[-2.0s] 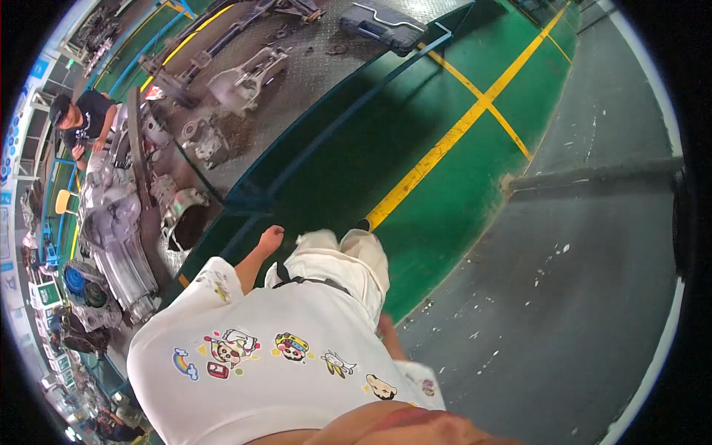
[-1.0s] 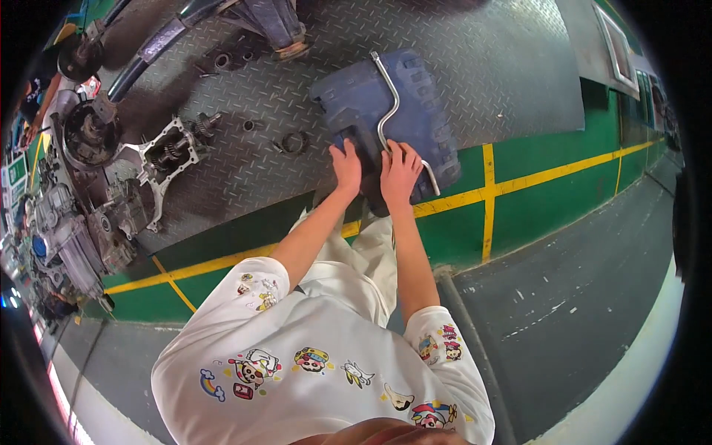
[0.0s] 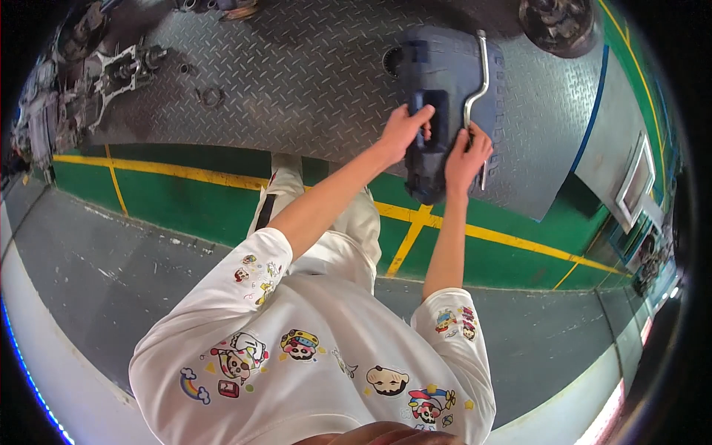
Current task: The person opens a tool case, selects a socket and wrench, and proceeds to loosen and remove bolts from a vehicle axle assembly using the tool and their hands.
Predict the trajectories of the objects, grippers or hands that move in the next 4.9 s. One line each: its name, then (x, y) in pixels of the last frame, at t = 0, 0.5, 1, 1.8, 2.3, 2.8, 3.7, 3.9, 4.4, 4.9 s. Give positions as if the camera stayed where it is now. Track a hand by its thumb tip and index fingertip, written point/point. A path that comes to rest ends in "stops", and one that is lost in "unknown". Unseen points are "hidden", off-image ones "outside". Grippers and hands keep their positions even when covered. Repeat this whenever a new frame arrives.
blue plastic socket tool case: (445, 106) (464, 133) (503, 139) (413, 123) (394, 113) (381, 106) (379, 121) (382, 119) (388, 119) (396, 119)
chrome speed handle wrench: (471, 102) (495, 126) (534, 156) (415, 121) (386, 116) (376, 111) (395, 115) (403, 113) hidden hidden
left hand: (432, 109)/(427, 118) (486, 149)/(477, 154) (520, 146)/(514, 145) (367, 122)/(387, 136) (355, 116)/(374, 125) (352, 112)/(374, 116) (357, 115)/(368, 126) stops
right hand: (465, 132)/(471, 125) (496, 157)/(496, 144) (520, 172)/(529, 152) (374, 156)/(385, 139) (355, 144)/(366, 132) (352, 136)/(367, 129) (378, 150)/(394, 143) (386, 152)/(402, 145) (402, 161)/(416, 153) (414, 171)/(421, 161)

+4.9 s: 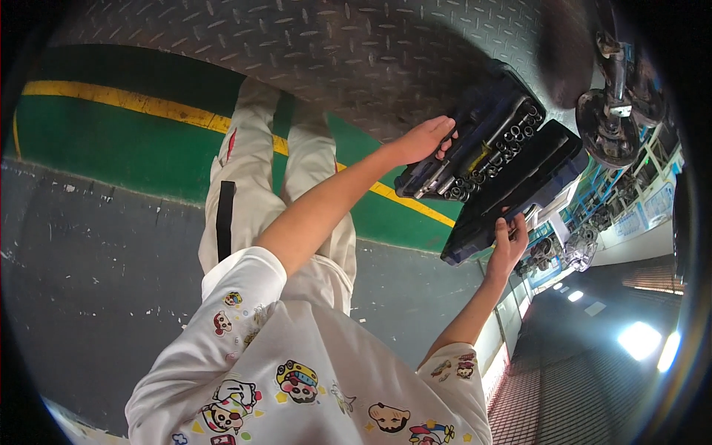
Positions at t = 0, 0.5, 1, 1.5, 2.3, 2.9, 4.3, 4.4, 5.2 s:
blue plastic socket tool case: (501, 161) (512, 167) (503, 161) (484, 126) (533, 183) (571, 211) (490, 159) (490, 161) (488, 87)
chrome speed handle wrench: hidden hidden hidden (489, 146) (553, 223) (523, 229) (456, 251) (456, 253) (445, 251)
left hand: (453, 121)/(455, 138) (450, 122)/(452, 139) (449, 124)/(453, 140) (445, 123)/(447, 135) (547, 223)/(533, 197) (561, 222)/(552, 220) (478, 221)/(486, 210) (476, 219)/(484, 209) (448, 132)/(454, 124)
right hand: (498, 219)/(504, 212) (529, 255)/(531, 236) (500, 234)/(514, 222) (434, 143)/(450, 139) (527, 230)/(537, 224) (519, 233)/(519, 227) (462, 254)/(463, 247) (462, 254)/(463, 247) (439, 262)/(444, 253)

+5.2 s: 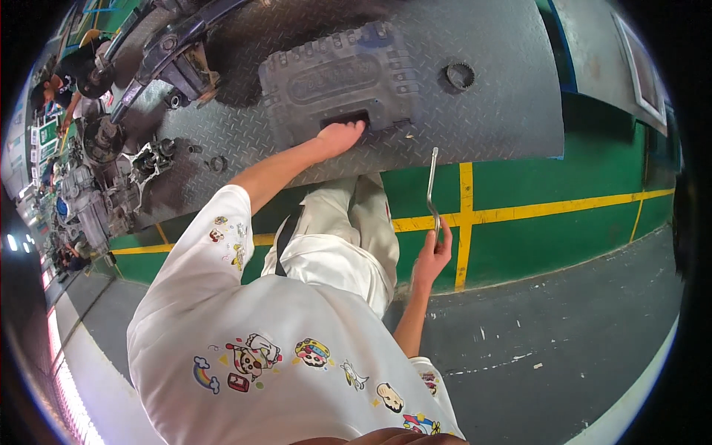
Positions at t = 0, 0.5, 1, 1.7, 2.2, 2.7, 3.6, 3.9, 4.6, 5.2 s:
blue plastic socket tool case: (337, 87) (372, 113) (374, 113) (364, 81) (360, 65) stops
chrome speed handle wrench: (435, 217) (443, 238) (429, 250) (417, 267) (357, 212) (313, 254) (270, 295) (297, 389) (294, 263) (128, 138)
left hand: (354, 134)/(355, 125) (384, 163)/(390, 151) (371, 126)/(368, 110) (319, 4)/outside (317, 184)/(328, 180) (244, 202)/(254, 193) (244, 254)/(245, 247) (261, 267)/(265, 264) (229, 248)/(231, 245) (64, 143)/(71, 139)
right hand: (433, 231)/(441, 219) (436, 244)/(448, 238) (426, 255)/(437, 249) (410, 271)/(423, 265) (347, 233)/(356, 222) (309, 272)/(314, 262) (270, 308)/(278, 301) (289, 387)/(301, 377) (299, 273)/(308, 260) (133, 144)/(130, 134)

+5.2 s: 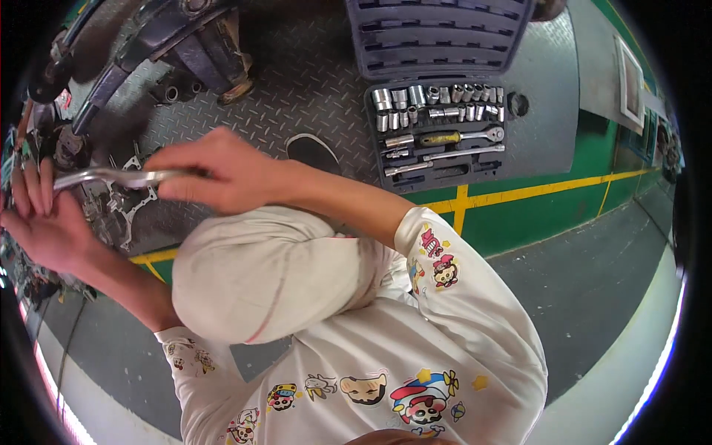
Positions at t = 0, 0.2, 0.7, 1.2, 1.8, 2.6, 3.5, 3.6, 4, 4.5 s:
chrome speed handle wrench: (139, 177) (101, 217) (102, 221) (184, 168) stops
black rear axle assembly: (184, 33) (184, 33) (184, 33) (184, 33) (184, 33) (184, 33) (196, 16) (201, 12) (196, 19) (201, 35)
left hand: (14, 208)/(25, 198) (13, 215)/(23, 238) (33, 205)/(46, 191) (173, 113)/(172, 116) (210, 110)/(207, 104) (145, 89)/(140, 92) (113, 84)/(112, 68) (115, 81)/(114, 65) (112, 90)/(116, 67) (118, 104)/(119, 85)
right hand: (172, 197)/(155, 174) (234, 164)/(210, 139) (423, 113)/(413, 98) (427, 117)/(417, 106) (303, 107)/(288, 101) (244, 102)/(259, 79) (246, 96)/(256, 81) (249, 94)/(259, 79) (247, 101)/(256, 88) (256, 117)/(263, 100)

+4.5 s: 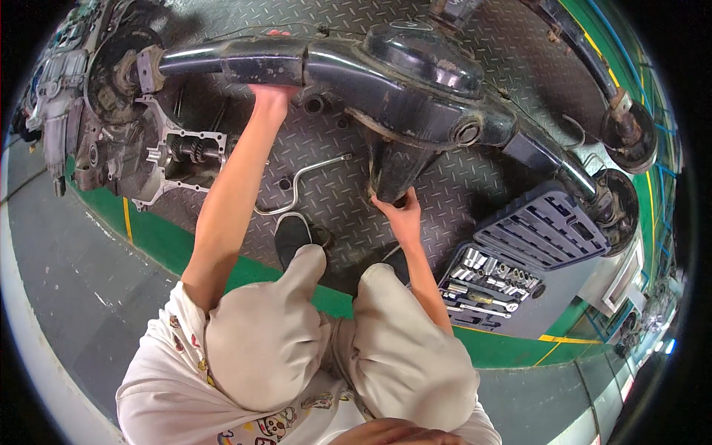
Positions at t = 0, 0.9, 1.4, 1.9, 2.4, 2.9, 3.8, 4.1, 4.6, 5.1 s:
open aluminium gearbox housing: (184, 158) (184, 158) (184, 158) (187, 157) (200, 167) (199, 208) outside (244, 4) (282, 9) (291, 2)
black rear axle assembly: (414, 95) (381, 105) (419, 100) (405, 101) (414, 98) (419, 100) (411, 100) (410, 103) (411, 107) (416, 108)
round steel gear: (244, 160) (244, 160) (244, 160) (252, 155) (264, 174) (270, 255) (253, 198) stops
left hand: (248, 49)/(270, 31) (260, 93)/(284, 84) (210, 162)/(209, 146) (197, 173)/(200, 167) (206, 194)/(209, 188) (193, 238)/(200, 217) outside outside outside outside

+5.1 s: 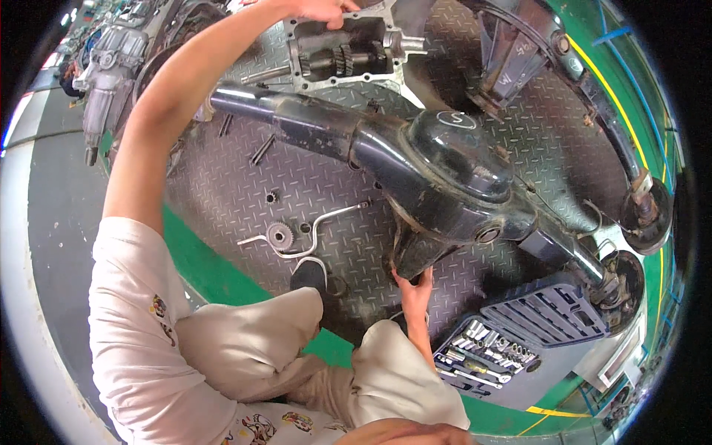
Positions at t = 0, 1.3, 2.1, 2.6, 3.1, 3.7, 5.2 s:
black rear axle assembly: (445, 181) (436, 168) (438, 163) (439, 155) (443, 162) (440, 164) (442, 168)
left hand: (327, 27)/(351, 29) (270, 82)/(256, 72) (275, 82)/(277, 59) (243, 110)/(248, 111) (214, 87)/(238, 84) (216, 85)/(237, 84) (227, 80)/(229, 79)
right hand: (393, 271)/(409, 255) (395, 264)/(412, 248) (396, 260)/(413, 245) (393, 260)/(421, 242) (394, 262)/(417, 242) (395, 261)/(412, 242) (393, 268)/(417, 251)

